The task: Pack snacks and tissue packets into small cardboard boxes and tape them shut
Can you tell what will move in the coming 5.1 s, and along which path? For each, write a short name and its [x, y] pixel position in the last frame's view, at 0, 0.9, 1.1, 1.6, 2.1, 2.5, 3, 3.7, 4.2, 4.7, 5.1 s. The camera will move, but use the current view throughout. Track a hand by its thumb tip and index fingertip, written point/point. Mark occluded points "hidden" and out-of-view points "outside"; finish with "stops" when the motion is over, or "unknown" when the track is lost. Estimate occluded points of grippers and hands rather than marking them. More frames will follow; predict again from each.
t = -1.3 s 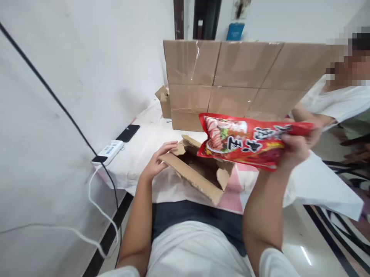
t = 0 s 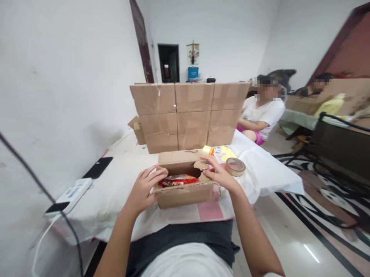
small cardboard box: [182, 183] [182, 182] [183, 182] [182, 183] [180, 180] [177, 175] [175, 169] [170, 171] stops
orange and blue tape dispenser: [208, 152] [208, 152] [208, 152] [208, 152] [208, 152] [207, 158] [205, 157] [223, 181] [214, 176] [219, 175] [204, 178]
left hand: [164, 189]/[170, 176] [165, 186]/[167, 178] [165, 186]/[166, 177] [163, 183]/[163, 176] [171, 176]/[175, 167] [180, 178]/[179, 165] [175, 171]/[174, 159] [227, 175]/[228, 154] [212, 178]/[213, 180] [217, 187]/[217, 191] [204, 196]/[196, 185]
right hand: [205, 170]/[200, 158] [206, 170]/[199, 162] [206, 170]/[199, 161] [204, 167]/[201, 159] [201, 158]/[196, 162] [211, 158]/[207, 158] [206, 153]/[206, 155] [239, 167]/[224, 161] [229, 165]/[218, 165] unknown

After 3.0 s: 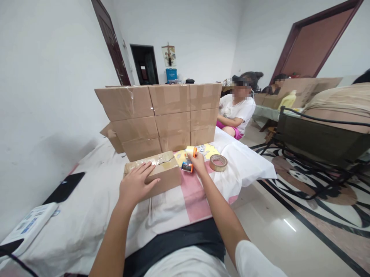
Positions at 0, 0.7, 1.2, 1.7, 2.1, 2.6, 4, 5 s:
orange and blue tape dispenser: [189, 158] [207, 181] [199, 177] [204, 176] [192, 181] [189, 186] [190, 189] [188, 191]
left hand: [157, 178]/[155, 166] [207, 174]/[206, 153] [194, 179]/[196, 181] [199, 187]/[200, 191] [188, 199]/[180, 188] [183, 204]/[177, 194] [184, 211]/[176, 198] [185, 213]/[175, 197]
right hand: [189, 154]/[189, 156] [217, 164]/[204, 160] [208, 163]/[199, 165] unknown

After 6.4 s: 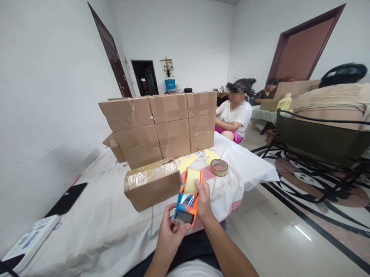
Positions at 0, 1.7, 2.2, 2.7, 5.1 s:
orange and blue tape dispenser: [188, 197] [188, 198] [186, 197] [183, 200] [202, 177]
left hand: [189, 221]/[177, 207] [181, 222]/[182, 232] [183, 219]/[185, 228] [180, 222]/[181, 234] [161, 217]/[168, 226]

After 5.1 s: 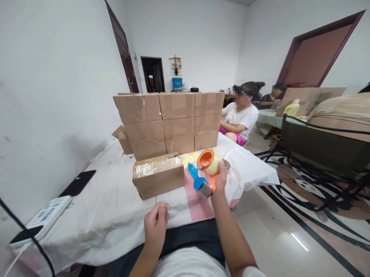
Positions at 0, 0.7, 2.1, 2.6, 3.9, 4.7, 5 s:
orange and blue tape dispenser: [205, 172] [191, 158] [193, 154] stops
strip of clear tape: [169, 208] [174, 204] [172, 204] [175, 198] [156, 166] [155, 160] [151, 174]
left hand: [165, 204]/[171, 213] [170, 202]/[173, 207] [159, 202]/[164, 207] [162, 202]/[166, 200] [152, 177]/[154, 176] [151, 163]/[148, 158] [152, 180]/[152, 183]
right hand: [215, 157]/[207, 159] [192, 155]/[195, 153] [182, 202]/[184, 207] [187, 197]/[189, 200] [159, 158]/[163, 162] [155, 161]/[160, 166] [148, 176]/[149, 174]

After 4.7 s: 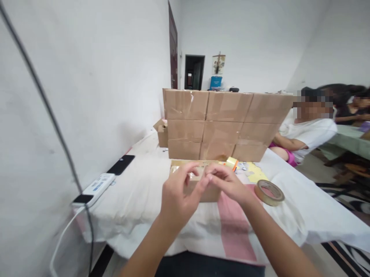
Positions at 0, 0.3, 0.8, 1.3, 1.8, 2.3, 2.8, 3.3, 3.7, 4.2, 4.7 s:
small cardboard box: [195, 181] [195, 181] [195, 181] [195, 181] [195, 183] [194, 184] [194, 183] [197, 186] [197, 185] [198, 187] [199, 188]
strip of clear tape: [205, 175] [227, 183] hidden hidden [214, 181] [195, 181] [203, 180] [227, 181] [222, 184] stops
left hand: [202, 181]/[198, 171] [195, 199]/[193, 200] [197, 199]/[193, 200] [192, 188]/[188, 184] [192, 183]/[190, 174] [192, 187]/[191, 173] [192, 188]/[193, 177] [195, 187]/[199, 178] [194, 187]/[198, 177] [196, 188]/[199, 180] [201, 184]/[201, 172]
right hand: [204, 177]/[207, 184] [194, 195]/[193, 189] [198, 202]/[199, 187] [203, 179]/[204, 177] [193, 164]/[194, 159] [190, 168]/[189, 166] [197, 163]/[194, 163] [201, 167]/[203, 165] [201, 177]/[200, 165] [202, 172]/[194, 167] [201, 168]/[190, 164]

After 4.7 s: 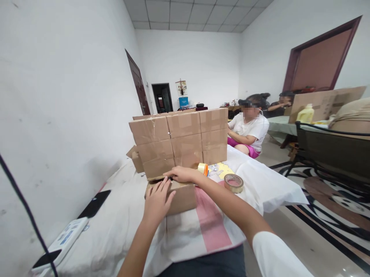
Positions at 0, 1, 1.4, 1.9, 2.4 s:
left hand: [172, 190]/[172, 181] [166, 184]/[165, 179] [162, 179]/[165, 179] [165, 179]/[171, 177] [166, 177]/[165, 179]

